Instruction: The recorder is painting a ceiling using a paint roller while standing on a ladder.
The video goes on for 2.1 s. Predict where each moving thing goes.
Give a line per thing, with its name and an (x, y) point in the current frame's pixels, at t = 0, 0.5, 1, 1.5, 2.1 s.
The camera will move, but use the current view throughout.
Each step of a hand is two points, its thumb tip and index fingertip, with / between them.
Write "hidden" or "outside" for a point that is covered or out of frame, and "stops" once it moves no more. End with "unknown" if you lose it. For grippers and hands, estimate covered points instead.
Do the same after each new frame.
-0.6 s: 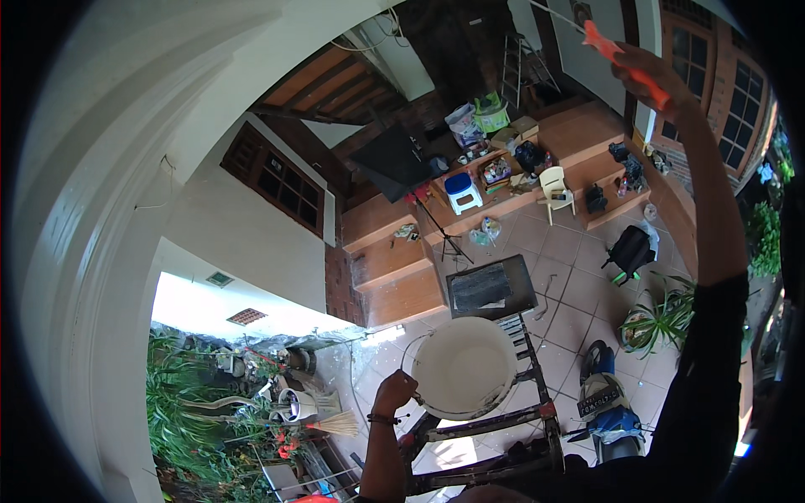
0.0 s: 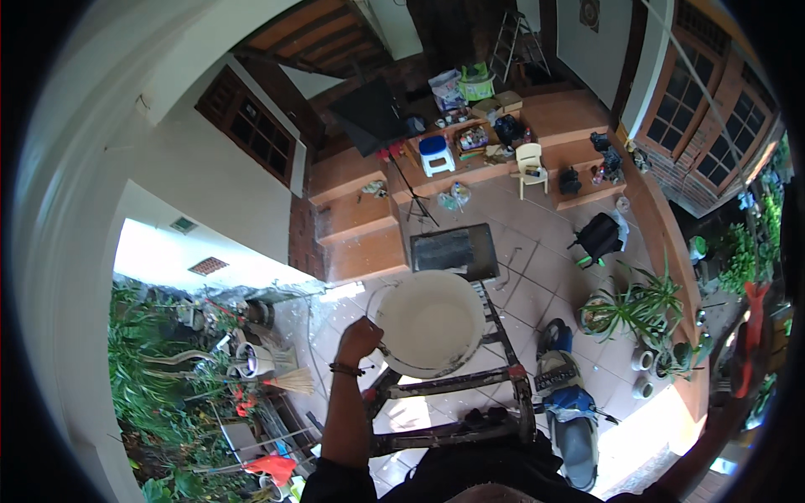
long paint roller with orange handle: (756, 294) (621, 310) (566, 321) (593, 318) (570, 344)
left hand: (379, 330)/(371, 329) (380, 331)/(375, 330) (382, 331)/(375, 331) (387, 334)/(381, 334) (398, 328)/(392, 324)
right hand: (758, 337)/(756, 291) (628, 362)/(628, 325) (567, 361)/(569, 333) (599, 361)/(600, 326) (604, 359)/(593, 339)

